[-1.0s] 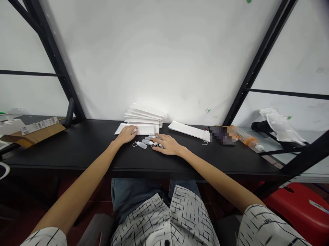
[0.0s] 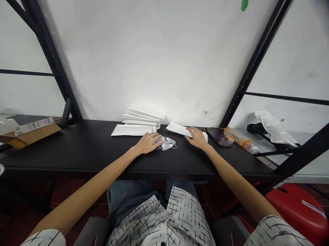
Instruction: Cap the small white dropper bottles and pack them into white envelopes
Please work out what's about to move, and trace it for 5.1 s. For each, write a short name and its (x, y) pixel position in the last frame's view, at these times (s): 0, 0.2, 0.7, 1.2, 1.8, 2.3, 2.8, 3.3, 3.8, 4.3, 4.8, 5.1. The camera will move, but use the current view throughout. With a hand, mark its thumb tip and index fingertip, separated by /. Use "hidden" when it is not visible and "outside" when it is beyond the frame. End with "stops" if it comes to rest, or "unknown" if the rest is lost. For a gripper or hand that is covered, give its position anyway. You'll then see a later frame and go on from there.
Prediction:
white padded envelope: (185, 131) (187, 131) (196, 115) (143, 125) (146, 134) (140, 131) (141, 132) stops
small white dropper bottle: hidden hidden hidden hidden hidden hidden (167, 136) (172, 127) (169, 127) hidden hidden hidden
left hand: (162, 142)/(163, 137) (163, 140)/(163, 137) (151, 128)/(155, 128) (125, 116)/(128, 116) (155, 140)/(154, 125) (145, 132)/(148, 126) (145, 135)/(149, 128) (150, 136)/(149, 128) (154, 138)/(151, 129) (152, 134)/(150, 127) stops
right hand: (185, 136)/(186, 129) (193, 136)/(191, 135) (205, 124)/(203, 122) (165, 128)/(160, 129) (156, 134)/(151, 135) (172, 133)/(171, 135) (170, 141)/(166, 135) (173, 130)/(171, 122) (173, 122)/(177, 119) (170, 125)/(167, 127) (168, 140)/(167, 140) (169, 141)/(167, 141)

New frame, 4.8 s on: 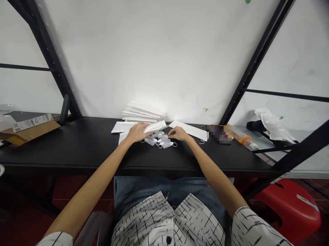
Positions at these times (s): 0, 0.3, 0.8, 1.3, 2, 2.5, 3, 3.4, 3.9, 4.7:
white padded envelope: (142, 131) (143, 130) (142, 130) (143, 131) (145, 133) (141, 127) (141, 128) (141, 129) (143, 133) (139, 119)
small white dropper bottle: (164, 137) (165, 137) (166, 129) (171, 123) hidden hidden hidden hidden hidden hidden
small white dropper bottle: hidden hidden hidden hidden hidden (158, 133) (161, 130) (170, 125) (164, 127) hidden
left hand: (153, 132)/(150, 126) (153, 131)/(151, 126) (153, 131)/(150, 125) (153, 133)/(152, 127) (155, 134)/(154, 129) (150, 127)/(148, 123) (150, 128)/(148, 123) (152, 130)/(149, 125) (154, 134)/(152, 129) (145, 119)/(142, 115)
right hand: (169, 137)/(168, 137) (169, 138)/(168, 138) (172, 128)/(172, 129) (177, 120)/(177, 122) (165, 132)/(161, 132) (166, 132)/(165, 129) (165, 132)/(165, 133) (175, 122)/(175, 124) (162, 126)/(165, 127) (173, 117)/(172, 122)

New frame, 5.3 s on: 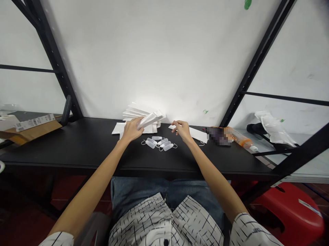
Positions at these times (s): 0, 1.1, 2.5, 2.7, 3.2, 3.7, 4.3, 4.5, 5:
white padded envelope: (141, 123) (136, 125) stops
white padded envelope: (190, 133) (190, 133) (190, 133) (187, 131) (188, 130) (185, 121) (159, 125) (148, 123) (142, 124)
left hand: (142, 127)/(145, 118) (135, 129)/(140, 126) (142, 131)/(143, 122) (144, 129)/(145, 121) (163, 138)/(164, 131) (158, 129)/(158, 119) (143, 128)/(153, 121) (136, 128)/(145, 123) (142, 128)/(141, 125)
right hand: (173, 121)/(172, 126) (175, 123)/(174, 127) (185, 133)/(186, 132) (183, 134)/(186, 132) (186, 130)/(186, 131) (188, 121)/(186, 123) (157, 131)/(156, 126) (164, 131)/(163, 131) (170, 135)/(173, 138)

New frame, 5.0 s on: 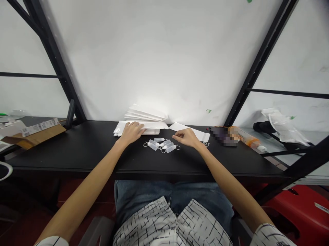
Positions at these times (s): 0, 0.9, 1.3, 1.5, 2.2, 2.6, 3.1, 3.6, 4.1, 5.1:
white padded envelope: (143, 126) (127, 136) (128, 138) (131, 140) (132, 144) (135, 145) (145, 145) stops
small white dropper bottle: (171, 148) (170, 148) (171, 146) hidden hidden hidden hidden (174, 135) (171, 139) hidden
small white dropper bottle: (159, 139) (159, 139) hidden hidden hidden (170, 137) (176, 135) hidden hidden hidden
left hand: (144, 129)/(143, 127) (132, 134)/(130, 129) (138, 145)/(136, 134) (141, 144)/(138, 137) (143, 147)/(141, 140) (147, 152)/(145, 142) (166, 151)/(163, 139) stops
right hand: (173, 136)/(175, 139) (168, 149)/(168, 146) (169, 151)/(168, 148) (167, 147)/(169, 145) (162, 145)/(163, 143) (171, 138)/(173, 137) (178, 132)/(179, 132) (171, 136)/(174, 134) (170, 142)/(170, 138) (171, 148)/(163, 137)

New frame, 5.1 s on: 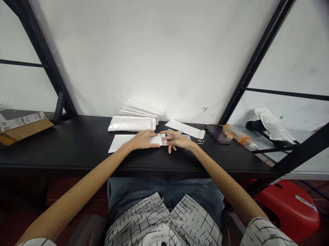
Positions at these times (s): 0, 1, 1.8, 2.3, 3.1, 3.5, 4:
white padded envelope: (138, 141) (137, 141) (134, 135) (135, 141) (138, 142) stops
small white dropper bottle: hidden hidden (169, 138) (175, 133) (165, 135) (165, 137) hidden
left hand: (161, 147)/(160, 136) (159, 150)/(158, 137) (155, 135)/(152, 127) (157, 145)/(155, 133) (160, 146)/(160, 135) stops
right hand: (166, 145)/(158, 134) (170, 139)/(167, 135) (170, 140)/(169, 138) (173, 138)/(173, 135) (167, 131)/(168, 127) (170, 133)/(171, 135) (164, 141)/(162, 142)

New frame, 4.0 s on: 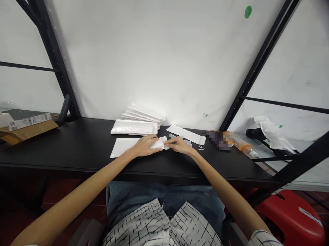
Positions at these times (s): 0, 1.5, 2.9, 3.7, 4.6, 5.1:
small white dropper bottle: hidden (178, 134) (165, 145) hidden hidden hidden
left hand: (163, 149)/(161, 140) (161, 151)/(160, 139) (161, 150)/(160, 138) (160, 151)/(159, 138) (160, 152)/(159, 135) (154, 152)/(154, 140)
right hand: (166, 145)/(164, 147) (176, 133)/(175, 133) (162, 146)/(159, 147) (163, 146)/(162, 146) (162, 143)/(161, 146) (168, 136)/(170, 141)

